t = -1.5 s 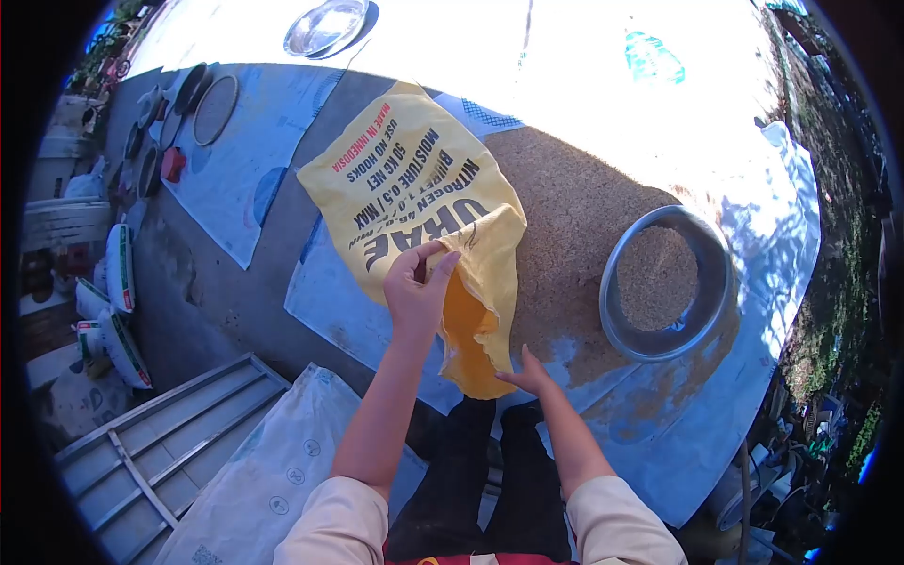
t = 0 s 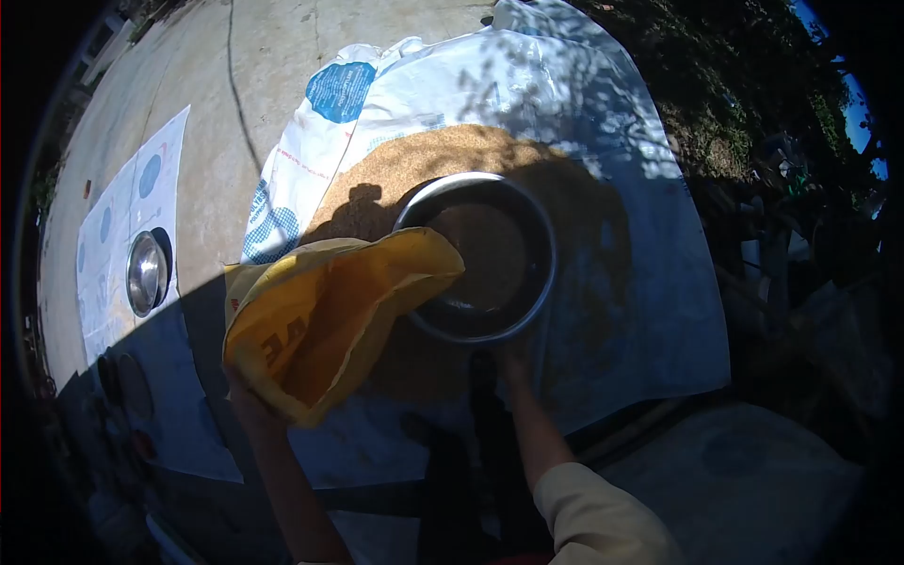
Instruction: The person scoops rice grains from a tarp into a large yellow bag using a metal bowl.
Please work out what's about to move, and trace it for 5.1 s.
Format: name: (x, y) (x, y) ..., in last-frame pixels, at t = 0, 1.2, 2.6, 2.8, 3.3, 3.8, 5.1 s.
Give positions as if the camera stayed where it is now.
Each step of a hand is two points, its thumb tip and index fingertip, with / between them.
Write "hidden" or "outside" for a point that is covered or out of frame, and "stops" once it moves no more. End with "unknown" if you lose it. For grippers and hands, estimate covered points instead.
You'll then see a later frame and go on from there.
large yellow woven sack: (322, 318) (332, 320) (323, 356) (329, 357) (325, 359) (317, 373) (305, 336)
large steel bowl: (476, 257) (542, 285) (389, 340) (337, 341) (203, 367) (184, 392) (322, 428)
left hand: (226, 363)/(248, 347) (337, 360)/(347, 365) (318, 439)/(339, 433) (284, 453)/(293, 439) (264, 496)/(267, 469) (242, 492)/(262, 474) (257, 454)/(281, 456)
right hand: (509, 343)/(508, 338) (609, 376)/(604, 370) (434, 408)/(450, 383) (402, 392)/(395, 352) (319, 425)/(274, 420) (284, 436)/(242, 435) (468, 505)/(482, 456)

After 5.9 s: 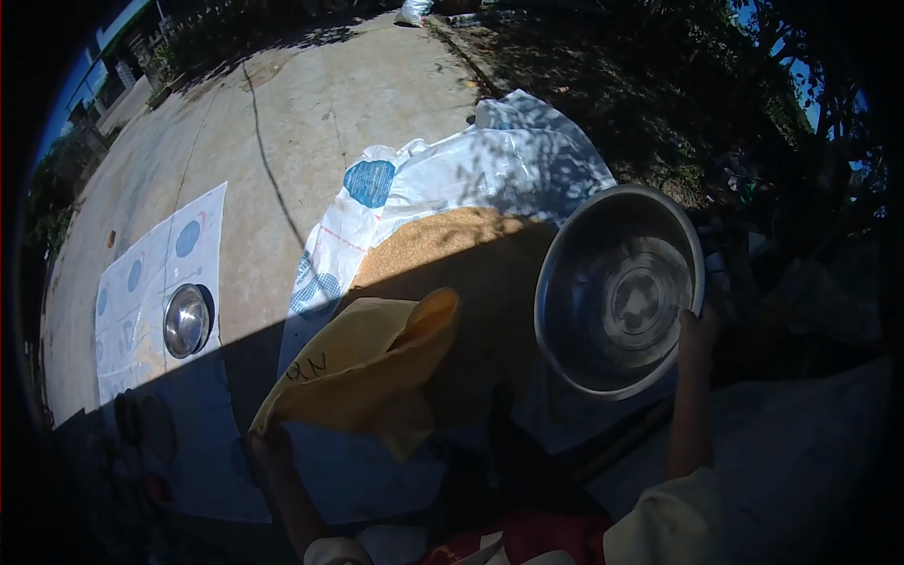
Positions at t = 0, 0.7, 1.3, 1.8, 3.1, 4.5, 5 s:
large yellow woven sack: (367, 367) (249, 471) (355, 431) stops
large steel bowl: (619, 291) (629, 325) (588, 343) (555, 364) (520, 360) (498, 313) (468, 291)
left hand: (260, 421)/(270, 416) (235, 519)/(230, 508) (558, 378)/(560, 399) (549, 401)/(547, 404) (513, 404)/(508, 404) (486, 358)/(482, 357) (431, 410)/(429, 409)
right hand: (686, 314)/(688, 293) (666, 322)/(668, 319) (623, 329)/(619, 324) (589, 336)/(586, 334) (566, 346)/(564, 347) (556, 310)/(552, 306) (501, 332)/(499, 331)

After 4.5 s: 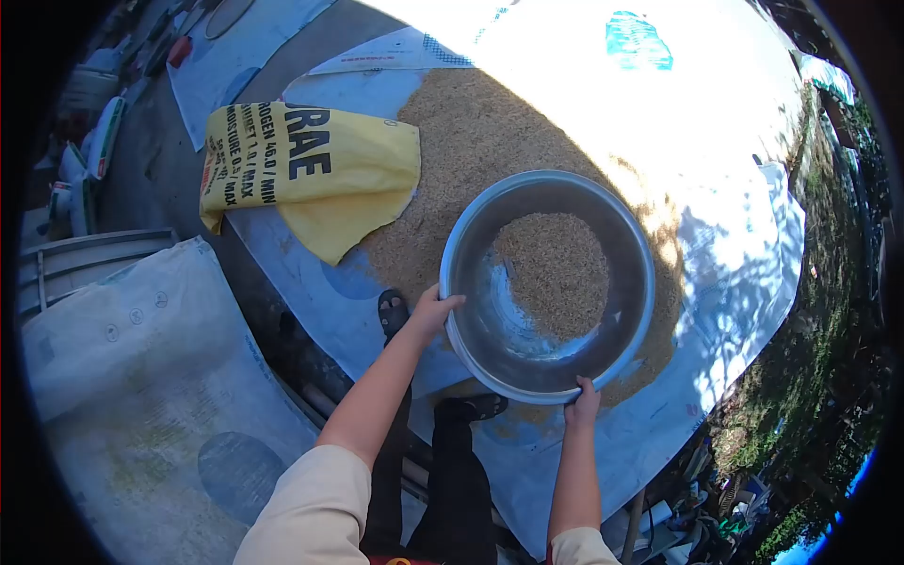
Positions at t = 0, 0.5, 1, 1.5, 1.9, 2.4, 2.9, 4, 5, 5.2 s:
large yellow woven sack: (311, 167) (311, 167) (321, 168) (294, 138) (290, 144) (230, 262) (81, 271) (47, 274) (71, 282) (92, 259)
large steel bowl: (547, 285) (564, 222) (566, 229) (560, 229) (505, 280) (446, 315) (108, 200) hidden hidden hidden
left hand: (461, 297)/(463, 287) (368, 243)/(370, 239) (361, 232)/(358, 228) (314, 166)/(312, 171) (236, 194)/(259, 214) (252, 480)/(265, 455) unknown
right hand: (581, 377)/(584, 367) (520, 298)/(521, 295) (517, 297)/(518, 294) (532, 314)/(532, 312) (539, 387)/(539, 383) (547, 406)/(548, 398) (171, 335)/(251, 279) unknown

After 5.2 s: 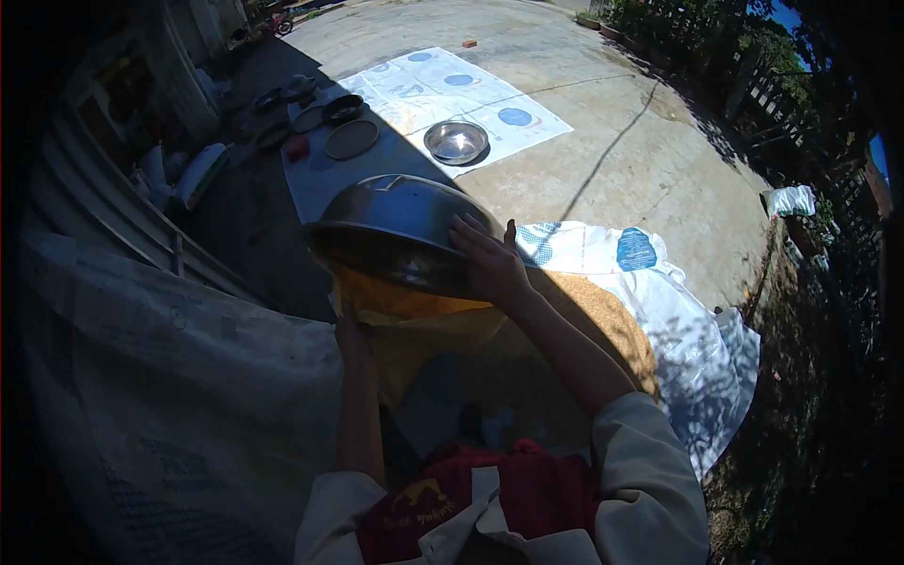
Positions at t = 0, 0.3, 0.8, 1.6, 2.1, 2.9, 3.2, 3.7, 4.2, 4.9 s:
large yellow woven sack: (403, 314) (387, 303) (460, 327) (404, 337) stops
large steel bowl: (410, 234) (501, 252) (633, 404) (572, 476) (576, 449) (562, 434) (551, 427) (566, 420) (571, 420) (580, 413)
left hand: (342, 302)/(357, 299) (375, 302)/(388, 299) (414, 342)/(402, 337) (535, 463)/(528, 459) (535, 439)/(532, 436) (527, 419)/(526, 413) (515, 415)/(514, 408) (526, 423)/(521, 418) (528, 432)/(527, 428) (542, 410)/(541, 407)
right hand: (475, 254)/(456, 235) (596, 283)/(598, 264) (661, 462)/(664, 461) (594, 504)/(594, 504) (608, 466)/(608, 464) (588, 460)/(589, 457) (579, 452)/(580, 450) (597, 446)/(600, 441) (598, 456)/(599, 455) (594, 460)/(596, 458)

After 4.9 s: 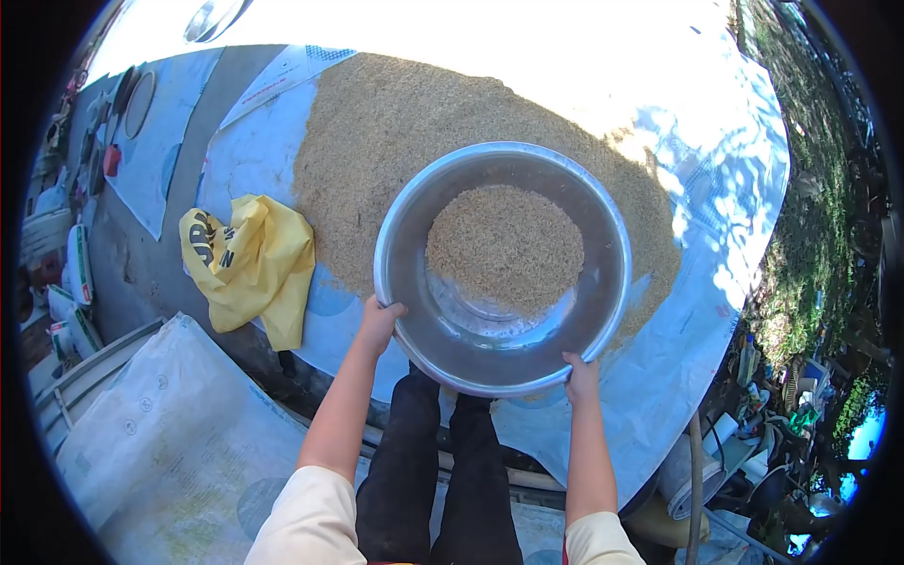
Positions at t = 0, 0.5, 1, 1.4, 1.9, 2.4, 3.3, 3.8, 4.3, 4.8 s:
large yellow woven sack: (251, 264) (251, 264) (251, 264) (251, 264) (251, 264) (235, 261) (284, 266) (256, 237) (269, 236) (270, 225)
large steel bowl: (503, 268) (528, 184) (501, 118) stops
left hand: (404, 309)/(404, 299) (371, 202)/(386, 198) (315, 365)/(313, 364) (317, 336)/(320, 328) (230, 332)/(236, 333) (212, 339)/(219, 338) (217, 286)/(209, 292) (213, 262)/(216, 258) (224, 293)/(243, 284) (224, 321)/(247, 326)
right hand: (567, 354)/(571, 344) (560, 292)/(560, 285) (469, 198)/(459, 201) (516, 218)/(507, 225) (248, 241)/(259, 239) (209, 288)/(215, 283) (305, 263)/(310, 252) (196, 253)/(211, 247) (245, 297)/(259, 285) (249, 288)/(269, 267)

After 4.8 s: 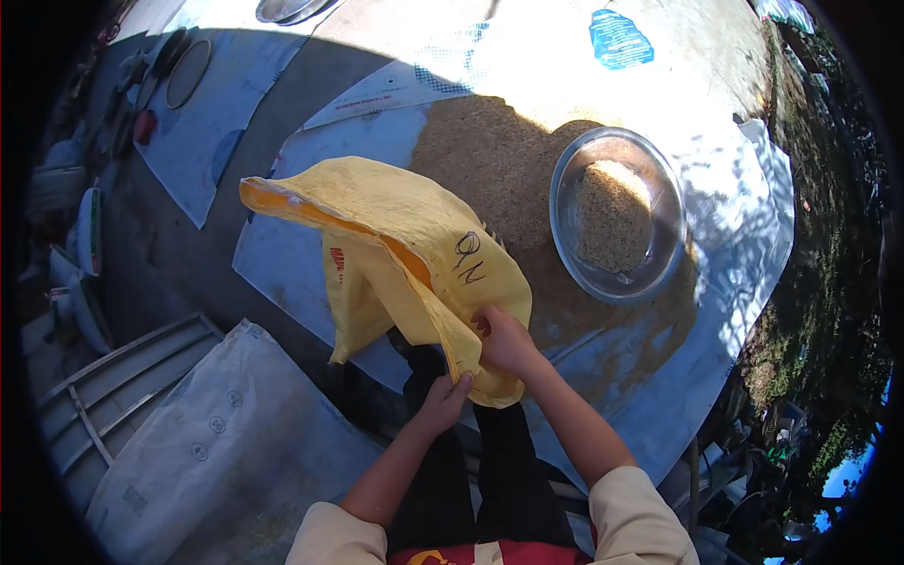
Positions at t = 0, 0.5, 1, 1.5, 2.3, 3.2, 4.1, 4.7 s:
large yellow woven sack: (410, 261) (400, 277) (410, 264) (428, 258) (434, 288) (437, 275) (412, 261) (434, 284)
large steel bowl: (617, 213) (617, 213) (617, 213) (617, 213) (617, 213) (619, 216) (640, 322) (566, 287)
left hand: (467, 375)/(479, 376) (454, 384)/(463, 380) (419, 351)/(417, 342) (378, 261)/(383, 257) (412, 343)/(424, 328) (469, 313)/(464, 291) (457, 318)/(462, 323) (516, 409)/(516, 421)
right hand: (469, 342)/(481, 323) (503, 340)/(511, 335) (558, 276)/(541, 292) (572, 289)/(566, 292) (487, 224)/(492, 190) (618, 283)/(608, 282) (699, 419)/(699, 407) (581, 368)/(584, 362)

